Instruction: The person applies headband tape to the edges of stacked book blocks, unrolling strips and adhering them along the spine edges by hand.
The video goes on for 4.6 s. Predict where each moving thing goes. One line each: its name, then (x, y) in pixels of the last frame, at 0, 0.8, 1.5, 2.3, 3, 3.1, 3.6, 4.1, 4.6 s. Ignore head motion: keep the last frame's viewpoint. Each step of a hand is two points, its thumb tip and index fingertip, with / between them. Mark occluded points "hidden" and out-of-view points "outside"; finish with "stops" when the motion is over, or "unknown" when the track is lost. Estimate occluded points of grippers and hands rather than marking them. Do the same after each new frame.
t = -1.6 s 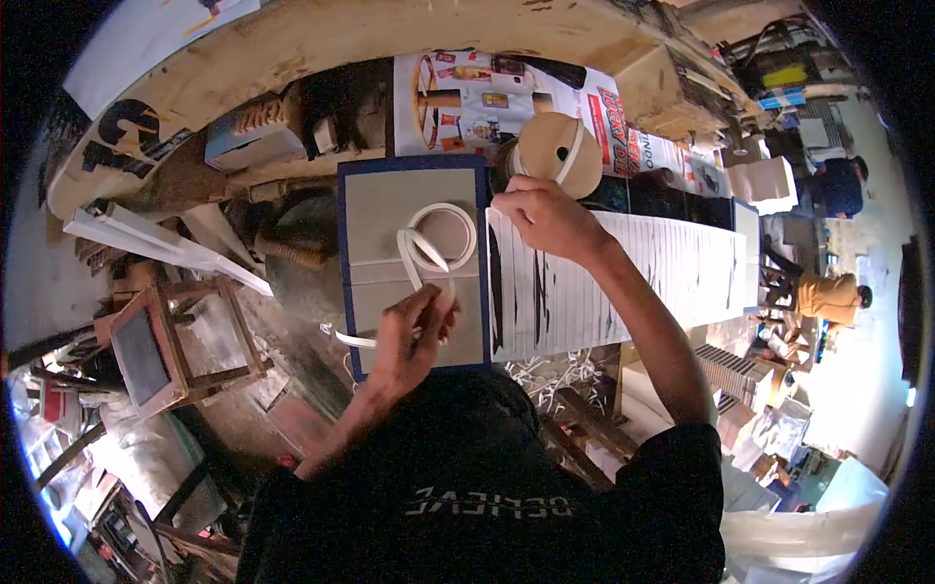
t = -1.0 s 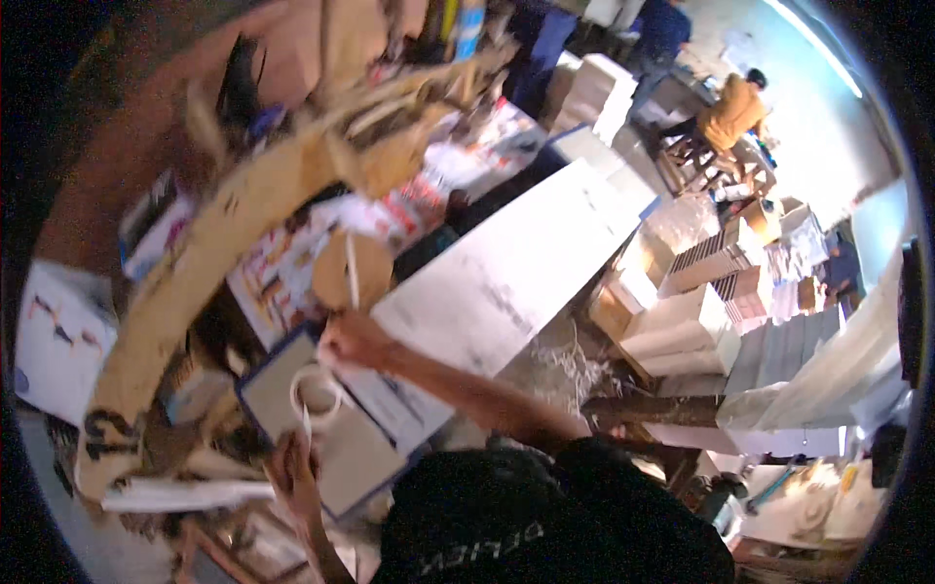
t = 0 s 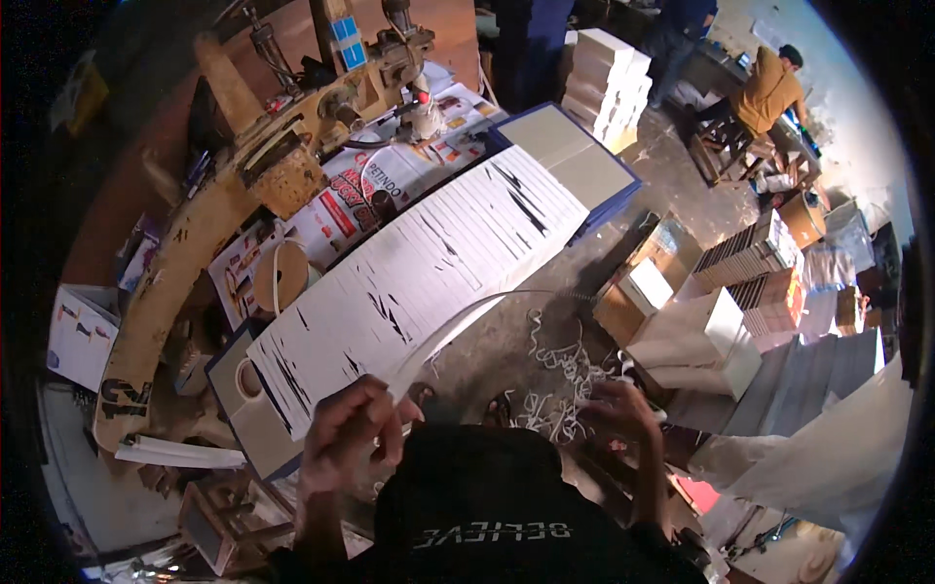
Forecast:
white headband tape strip with striped edge: (427, 347) (334, 380) (350, 287) (364, 213) (410, 218) (412, 220) (405, 217) (405, 229) (409, 234)
left hand: (379, 400)/(402, 410) (238, 350)/(254, 352) (314, 347)/(298, 339) (354, 305)/(349, 302) (399, 209)/(409, 209) (414, 211)/(419, 208) (434, 215)/(432, 212) (443, 218)/(446, 217) (452, 226)/(452, 224)
right hand: (587, 410)/(594, 386) (377, 411)/(366, 395) (374, 261)/(381, 259) (460, 183)/(441, 180) (475, 196)/(451, 184) (472, 202)/(452, 189) (490, 207)/(451, 181) (509, 210)/(461, 195) (513, 219)/(473, 205)

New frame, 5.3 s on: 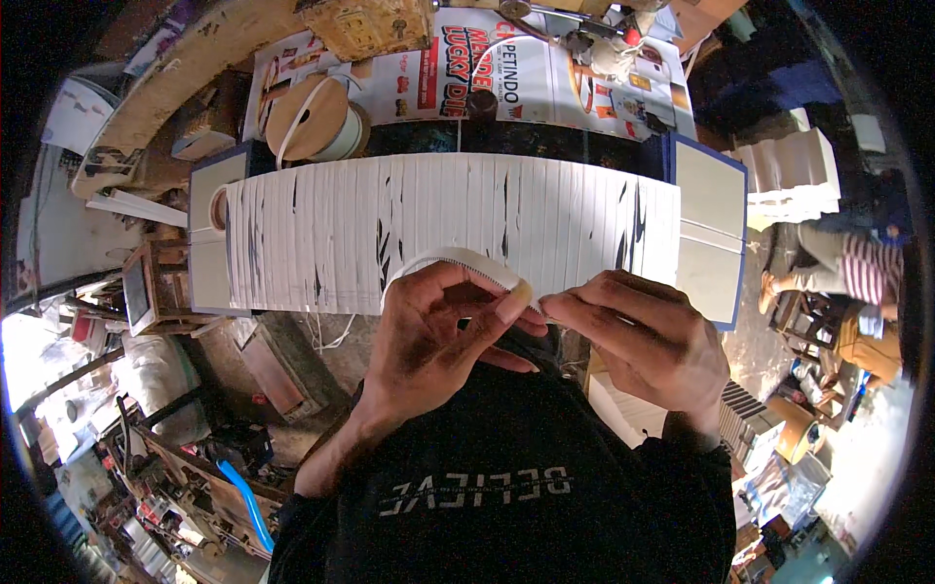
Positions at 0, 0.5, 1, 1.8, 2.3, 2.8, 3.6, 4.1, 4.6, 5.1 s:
white headband tape strip with striped edge: (453, 254) (453, 253) (458, 249) (456, 253) (427, 315) (599, 236) (605, 267) (552, 271) (538, 281) (532, 275)
left hand: (515, 302)/(522, 293) (517, 303)/(520, 293) (525, 308)/(520, 288) (507, 330)/(508, 319) (220, 276)/(260, 210) (596, 244)/(596, 204) (614, 222)/(608, 167) (539, 212)/(542, 173) (437, 202)/(431, 149) (353, 198)/(343, 159)
right hand: (588, 344)/(556, 302) (586, 342)/(555, 304) (578, 336)/(557, 292) (569, 320)/(536, 292) (507, 321)/(500, 320) (628, 266)/(640, 241) (637, 270)/(641, 253) (631, 257)/(634, 246) (630, 251)/(636, 238) (624, 235)/(628, 225)

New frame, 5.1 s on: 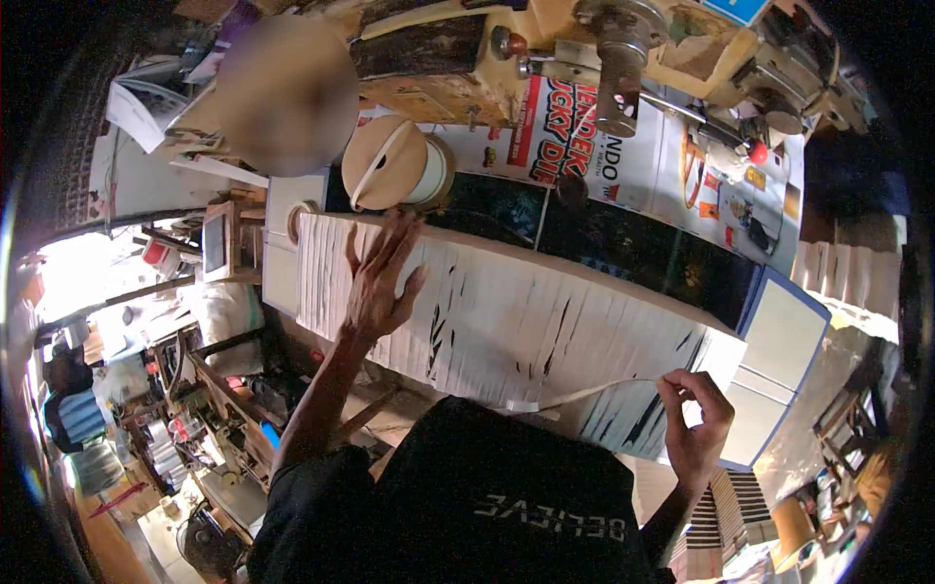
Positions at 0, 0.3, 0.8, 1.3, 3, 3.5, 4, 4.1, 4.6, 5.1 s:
white headband tape strip with striped edge: (562, 399) (566, 412) (654, 371) (691, 379) (711, 339) (711, 344) (691, 350) (678, 356) (662, 348) (667, 344)
left hand: (419, 265)/(414, 223) (479, 274)/(492, 224) (651, 387)/(651, 364) (684, 387)/(715, 329) (716, 345)/(702, 341) (709, 353)/(705, 339) (680, 358)/(688, 343) (667, 360)/(670, 347) (617, 346)/(612, 345) (624, 331)/(640, 325)
right hand: (665, 385)/(671, 380) (661, 395)/(669, 386) (707, 388)/(716, 373) (732, 384)/(738, 375) (734, 362)/(743, 346) (733, 352)/(739, 337) stops

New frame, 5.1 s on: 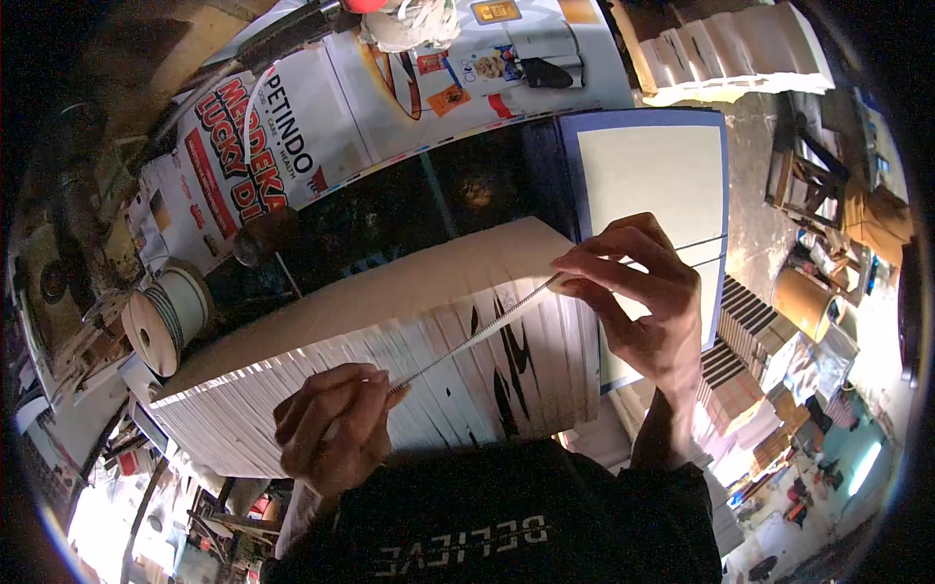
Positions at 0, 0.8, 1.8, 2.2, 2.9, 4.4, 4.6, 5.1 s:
white headband tape strip with striped edge: (446, 356) (424, 314) (410, 317) (396, 321) (321, 347) (254, 367) (247, 370) (228, 376)
left hand: (386, 371)/(383, 370) (386, 343)/(381, 331) (392, 345)/(391, 328) (387, 355)/(377, 347) (244, 387)/(245, 383) (194, 395)/(196, 394) (189, 400)/(190, 399) (170, 403)/(170, 403)
right hand: (574, 278)/(569, 252) (563, 280)/(557, 262) (492, 308)/(468, 294) (458, 316)/(435, 301) (434, 323)/(410, 310) (357, 339)/(333, 329) (337, 345)/(314, 338) (318, 350)/(295, 342)

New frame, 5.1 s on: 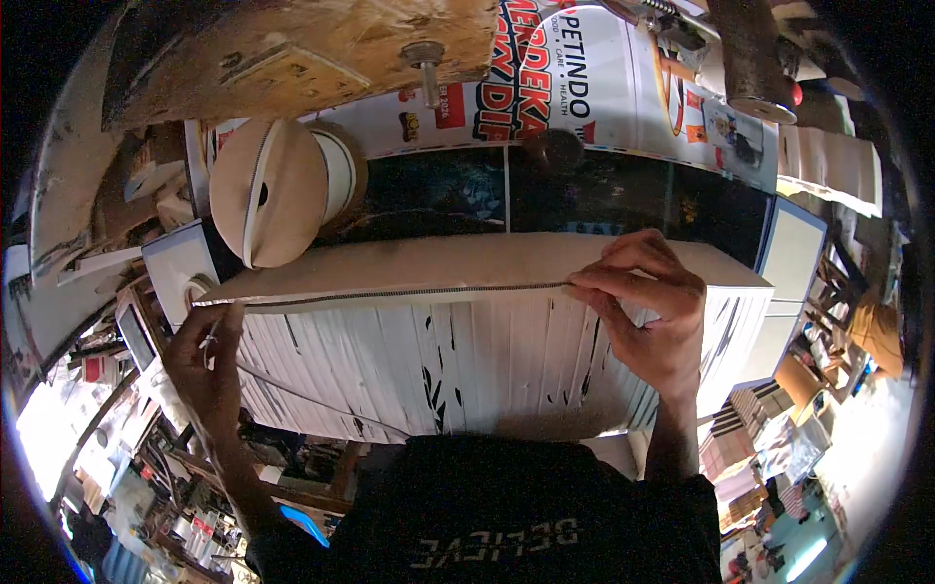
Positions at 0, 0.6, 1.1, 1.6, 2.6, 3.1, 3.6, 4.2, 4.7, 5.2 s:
white headband tape strip with striped edge: (409, 292) (376, 295) (360, 306) (337, 303) (300, 292) (318, 303) (296, 309) (287, 299) (285, 300) (279, 308)
left hand: (238, 311)/(234, 310) (201, 325)/(198, 322) (202, 343)/(202, 345) (179, 332)/(181, 333) (143, 336)/(142, 331) (139, 337)/(136, 330) (127, 337)/(129, 336) (120, 327)/(118, 325) (127, 322)/(124, 319) (140, 345)/(139, 345)
right hand: (582, 292)/(581, 274) (547, 291)/(541, 270) (517, 293)/(504, 277) (494, 291)/(484, 275) (458, 284)/(447, 274) (436, 300)/(426, 285) (415, 303)/(397, 281) (396, 302)/(377, 283) (370, 301)/(352, 284) (353, 303)/(330, 287)

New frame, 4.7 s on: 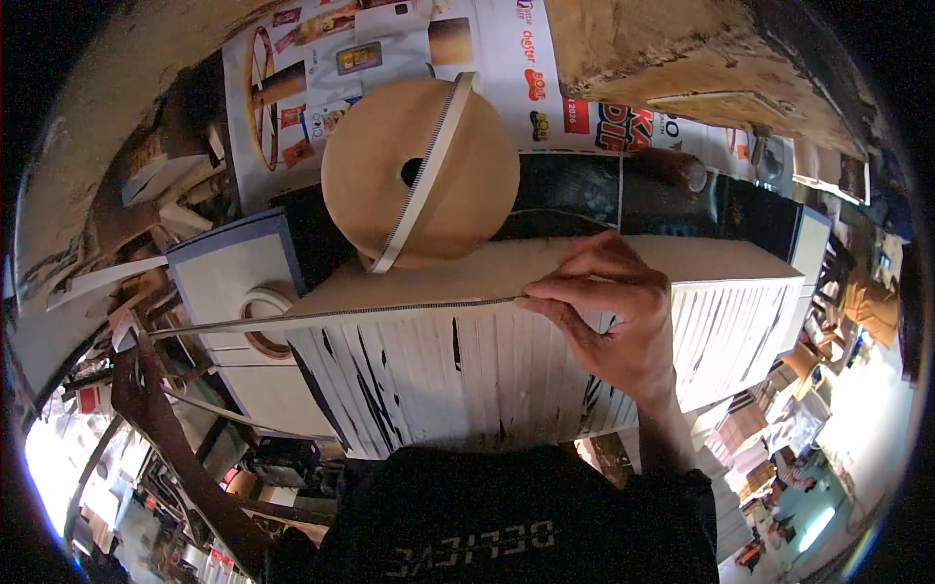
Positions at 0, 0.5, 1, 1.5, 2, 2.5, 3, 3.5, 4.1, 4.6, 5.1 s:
white headband tape strip with striped edge: (394, 310) (376, 320) (414, 309) (446, 323) (407, 317) (413, 340) (399, 317) (373, 314) (336, 316) (321, 323) (308, 326)
left hand: (144, 351)/(140, 347) (161, 377)/(159, 378) (353, 343)/(330, 298) (417, 354)/(401, 333) (340, 343)/(332, 338) (349, 381)/(334, 384) (317, 345)/(308, 339) (298, 332)/(290, 330) (256, 327)/(248, 330) (258, 336)/(251, 337) (240, 333)/(231, 340)
right hand: (540, 303)/(536, 286) (518, 306)/(505, 290) (515, 308)/(508, 293) (511, 304)/(503, 293) (500, 305)/(489, 289) (506, 308)/(492, 288) (494, 305)/(488, 283) (460, 307)/(456, 291) (434, 305)/(422, 292) (409, 303)/(403, 289) (388, 309)/(377, 296)

